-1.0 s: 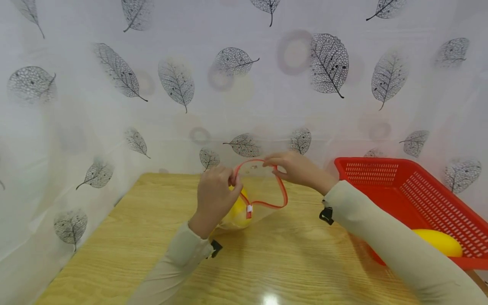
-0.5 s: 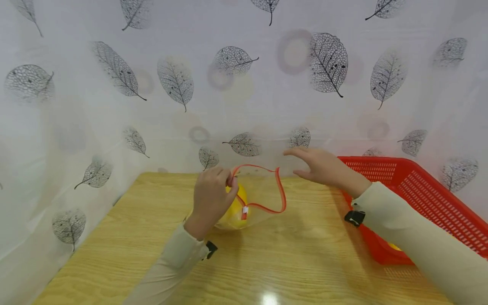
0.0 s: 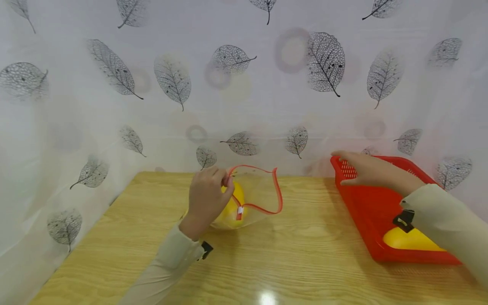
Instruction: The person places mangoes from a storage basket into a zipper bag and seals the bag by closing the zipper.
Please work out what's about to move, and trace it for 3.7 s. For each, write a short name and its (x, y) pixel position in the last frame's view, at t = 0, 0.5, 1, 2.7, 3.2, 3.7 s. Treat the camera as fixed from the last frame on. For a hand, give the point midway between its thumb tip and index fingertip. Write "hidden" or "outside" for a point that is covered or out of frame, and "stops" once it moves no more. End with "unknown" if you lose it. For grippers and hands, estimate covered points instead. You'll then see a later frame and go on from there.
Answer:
yellow mango: (415, 241) (415, 241) (415, 241) (415, 241) (404, 231) (397, 222)
right hand: (336, 171) (364, 195) (376, 211) unknown

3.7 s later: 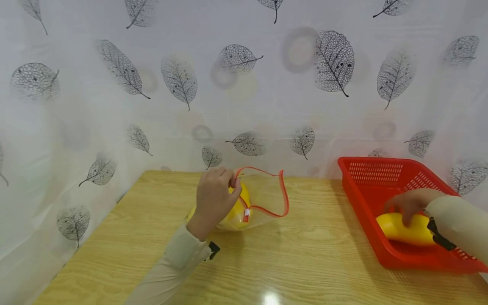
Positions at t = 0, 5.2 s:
yellow mango: (409, 230) (396, 212)
right hand: (395, 222) (393, 202)

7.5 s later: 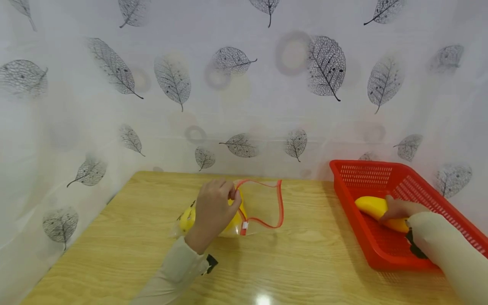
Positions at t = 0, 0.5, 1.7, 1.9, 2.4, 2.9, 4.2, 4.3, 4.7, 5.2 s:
yellow mango: hidden (384, 213) (383, 212) (383, 211) (383, 211) hidden (390, 196) (391, 194) (394, 189) (397, 183)

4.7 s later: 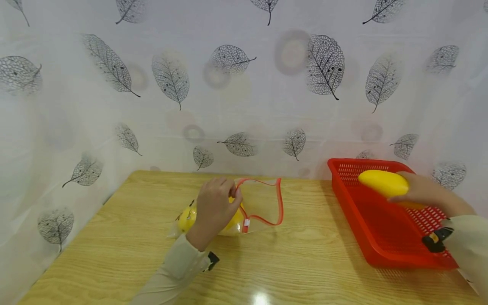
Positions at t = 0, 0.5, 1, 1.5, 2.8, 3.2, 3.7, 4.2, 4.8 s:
yellow mango: (391, 187) (394, 181) (387, 174) (377, 167) (339, 167) (326, 169) (313, 175) (303, 178) (293, 183)
right hand: (390, 189) (393, 184) (386, 174) (377, 167) (340, 166) (330, 169) (317, 177) (307, 181) (297, 186)

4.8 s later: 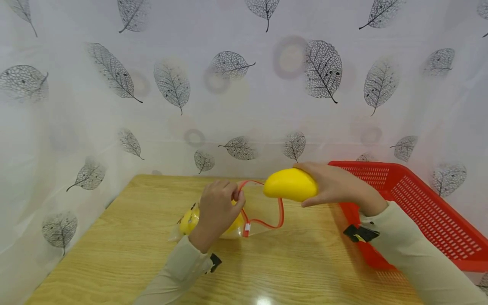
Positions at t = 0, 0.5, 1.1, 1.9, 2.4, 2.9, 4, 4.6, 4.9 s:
yellow mango: (292, 185) (287, 188) (282, 192) (274, 201) (271, 203) (269, 204) (264, 213) (267, 216) (268, 216)
right hand: (296, 188) (291, 191) (286, 195) (281, 202) (277, 203) (276, 203) (272, 200) (278, 205) (279, 200)

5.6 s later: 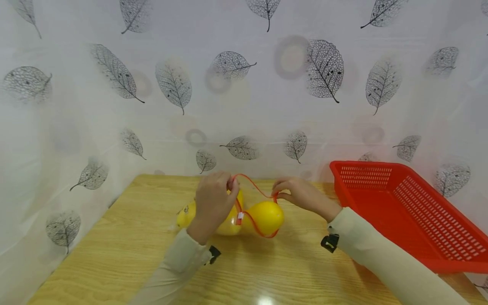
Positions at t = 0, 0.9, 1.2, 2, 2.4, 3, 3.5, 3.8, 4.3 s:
clear zipper bag with red zip: (235, 211) (240, 201) (239, 196) (242, 197) (242, 197) (262, 212) (260, 205) (258, 205) (259, 200)
yellow mango: (265, 218) (267, 183) (258, 172) (253, 188) (252, 189) (270, 198) (268, 194) (263, 190) (263, 191)
left hand: (231, 187) (213, 164) (215, 159) (234, 175) (231, 188) (225, 182) (227, 178) (220, 178) (215, 165)
right hand: (274, 199) (280, 160) (274, 155) (267, 158) (276, 153) (294, 161) (299, 174) (304, 176) (305, 165)

